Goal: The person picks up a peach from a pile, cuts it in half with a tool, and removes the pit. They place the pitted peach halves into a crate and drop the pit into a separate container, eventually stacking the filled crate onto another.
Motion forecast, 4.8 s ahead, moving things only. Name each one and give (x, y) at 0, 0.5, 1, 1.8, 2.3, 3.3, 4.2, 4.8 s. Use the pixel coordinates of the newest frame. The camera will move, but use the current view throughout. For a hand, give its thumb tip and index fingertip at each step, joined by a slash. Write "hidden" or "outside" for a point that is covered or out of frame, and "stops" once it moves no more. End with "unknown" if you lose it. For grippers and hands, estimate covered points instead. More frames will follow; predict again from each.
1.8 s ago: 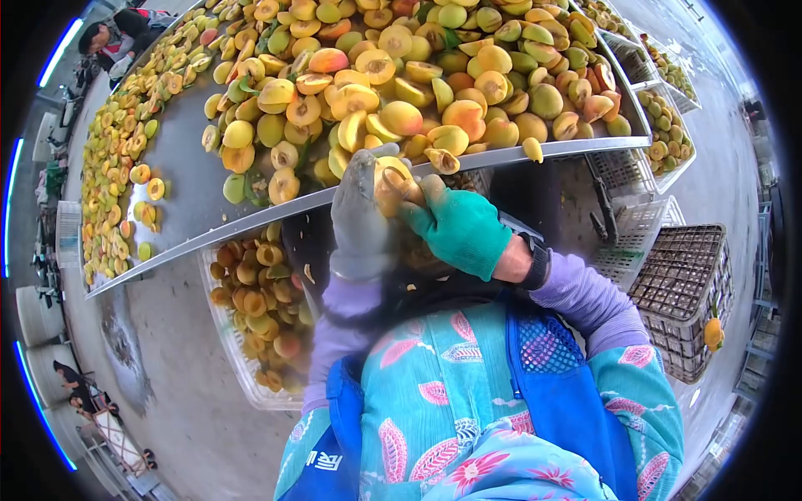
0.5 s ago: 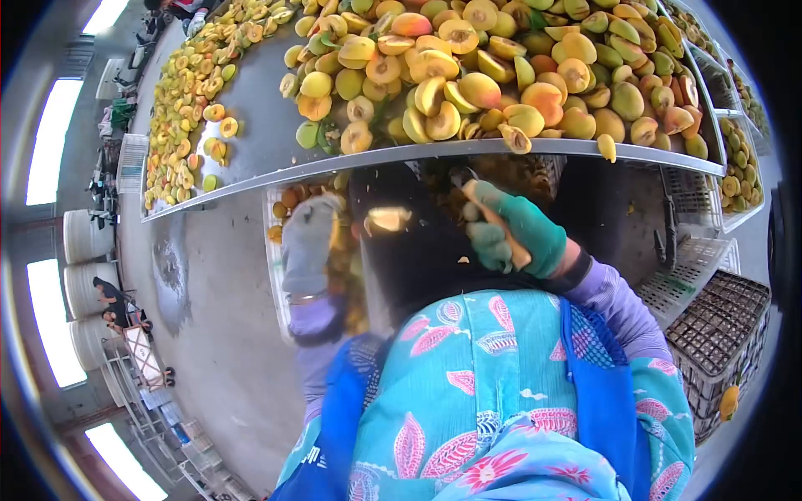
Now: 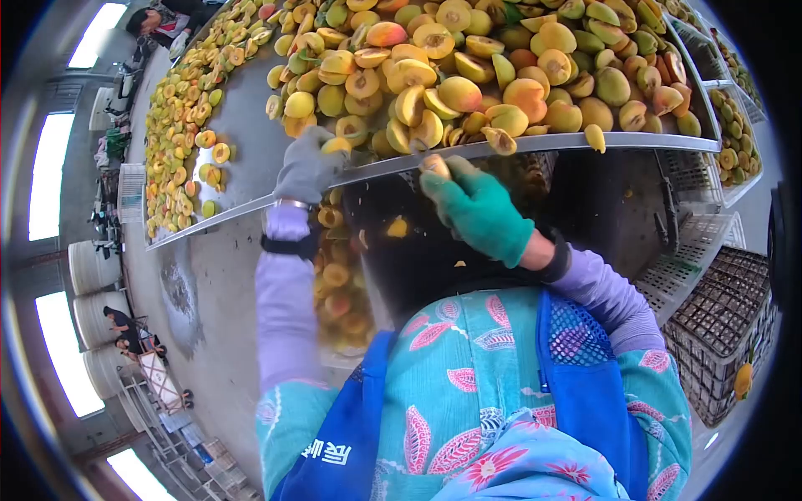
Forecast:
wooden-handled pitting tool: (437, 170) (418, 180) (450, 192) (504, 212) (478, 203) (432, 161) (432, 161) (439, 162)
yellow peach half: (336, 148) (408, 159) (447, 159) (334, 232) hidden hidden hidden hidden
green peach half: (298, 155) (298, 155) (298, 155) (298, 155) (291, 149) (420, 143) (429, 139) (442, 144)
left hand: (345, 156)/(333, 140) (372, 138)/(392, 124) (416, 132)/(429, 126) (322, 211)/(325, 203) (295, 154)/(293, 144) (381, 119)/(422, 116) (398, 103)/(438, 116) (445, 111)/(453, 128)
right hand: (427, 178)/(431, 191) (412, 192)/(433, 186) (415, 209)/(410, 193) (489, 179)/(482, 209) (463, 169)/(458, 197) (424, 172)/(439, 173) (426, 167)/(428, 175) (435, 157)/(418, 181)

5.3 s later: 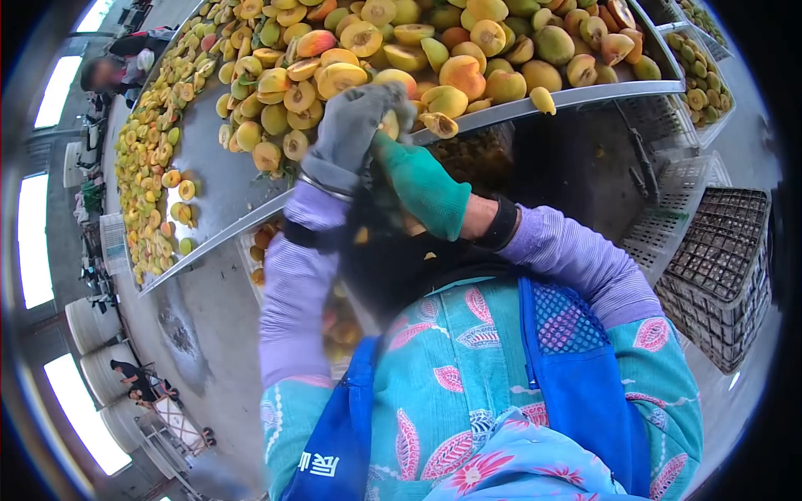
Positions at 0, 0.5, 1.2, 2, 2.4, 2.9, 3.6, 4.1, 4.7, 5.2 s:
wooden-handled pitting tool: (383, 153) (391, 198) (368, 166) (388, 216) (443, 224) (356, 121) (370, 159) (378, 157) (385, 164) (376, 212)
green peach half: (388, 124) (371, 140) hidden hidden hidden hidden hidden hidden hidden hidden
yellow peach half: (266, 157) (266, 157) (264, 147) (356, 154) hidden hidden hidden hidden hidden hidden
yellow-green peach half: (296, 145) (296, 145) (296, 145) (296, 145) (296, 145) (323, 157) (349, 146) (363, 136) (385, 141) (336, 166)
left hand: (397, 84)/(407, 104) (340, 106)/(375, 116) (274, 151)/(263, 150) (327, 140)/(351, 134) (282, 191)/(277, 194) (310, 150)/(323, 126) (310, 137)/(348, 120) (332, 126)/(359, 113) (366, 108)/(390, 116) (307, 156)/(332, 148)
right hand: (374, 132)/(368, 169) (362, 155)/(367, 194) (356, 170)/(372, 191) (356, 178)/(365, 218) (422, 186)/(423, 216) (342, 129)/(350, 150) (366, 169)/(374, 173) (368, 164)/(364, 174) (376, 162)/(372, 187) (355, 179)/(366, 214)

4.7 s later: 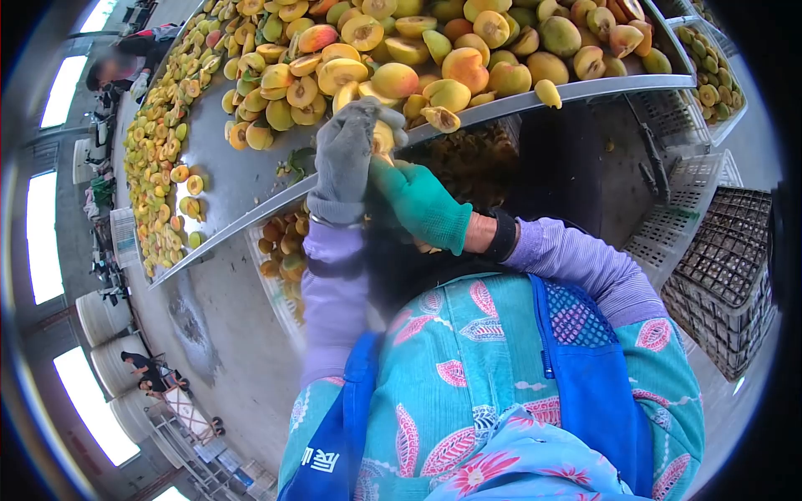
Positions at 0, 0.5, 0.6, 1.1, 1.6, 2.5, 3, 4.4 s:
wooden-handled pitting tool: (385, 160) (373, 210) (388, 222) (417, 195) (383, 124) (395, 193) (397, 211) (318, 154)
yellow-green peach half: (382, 138) (338, 161) (300, 226) hidden hidden hidden hidden hidden
yellow peach half: hidden hidden hidden hidden (331, 139) (367, 116) (372, 142) hidden
yellow peach half: hidden hidden hidden hidden (295, 126) (295, 126) (295, 126) (303, 151)
left hand: (363, 104)/(388, 112) (306, 154)/(331, 145) (296, 206)/(305, 200) (305, 88)/(299, 84) (326, 130)/(326, 103) (343, 103)/(370, 99) (349, 117)/(382, 120) (292, 137)/(298, 125)
right hand: (375, 159)/(372, 183) (352, 176)/(363, 212) (365, 186)/(374, 220) (388, 149)/(392, 182) (381, 157)/(374, 139) (371, 136)/(363, 180) (374, 161)/(374, 205) (318, 163)/(340, 155)

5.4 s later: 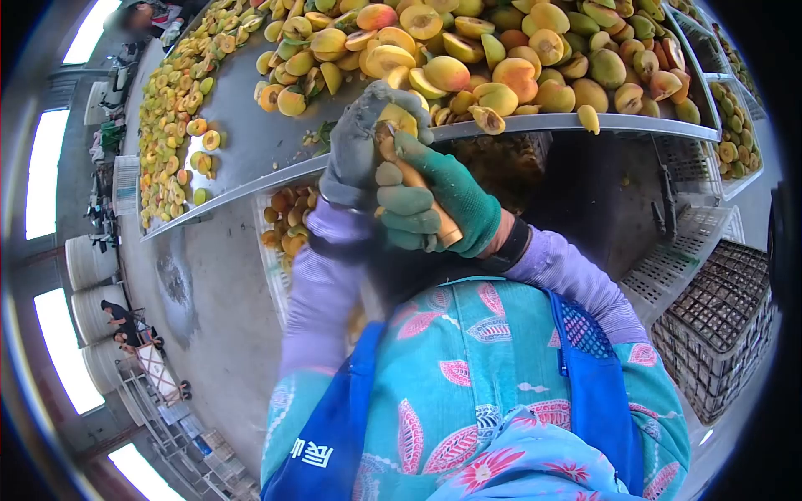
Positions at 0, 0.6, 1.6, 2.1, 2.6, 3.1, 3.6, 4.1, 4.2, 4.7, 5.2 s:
wooden-handled pitting tool: (417, 185) (439, 188) (392, 137) (403, 132) (409, 120) (414, 180) (412, 184) (430, 192) (425, 191) (437, 202) (445, 190)
orange-yellow peach half: (292, 101) (289, 92) (380, 115) (397, 105) (401, 100) (416, 117) (385, 121) hidden hidden hidden hidden
white crate of peach halves: (293, 244) (293, 244) (293, 244) (293, 244) (293, 244) (293, 244) (293, 244) (293, 244) (293, 244) (279, 266) (304, 262)
left hand: (387, 99)/(412, 106) (290, 105)/(279, 101) (347, 103)/(363, 93) (369, 88)/(384, 82) (364, 86)/(382, 74) (417, 78)/(422, 92) (340, 98)/(381, 100) (320, 206)/(312, 199) (333, 207)/(323, 198) (314, 290)/(297, 283) (238, 270)/(239, 269)
right hand: (406, 138)/(397, 176) (426, 149)/(422, 183) (379, 140)/(382, 161) (392, 127)/(383, 159) (403, 117)/(392, 137) (405, 119)/(386, 163) (393, 141)/(398, 185) (414, 159)/(414, 190) (410, 155)/(409, 185) (410, 177)/(425, 193) (422, 161)/(430, 189)

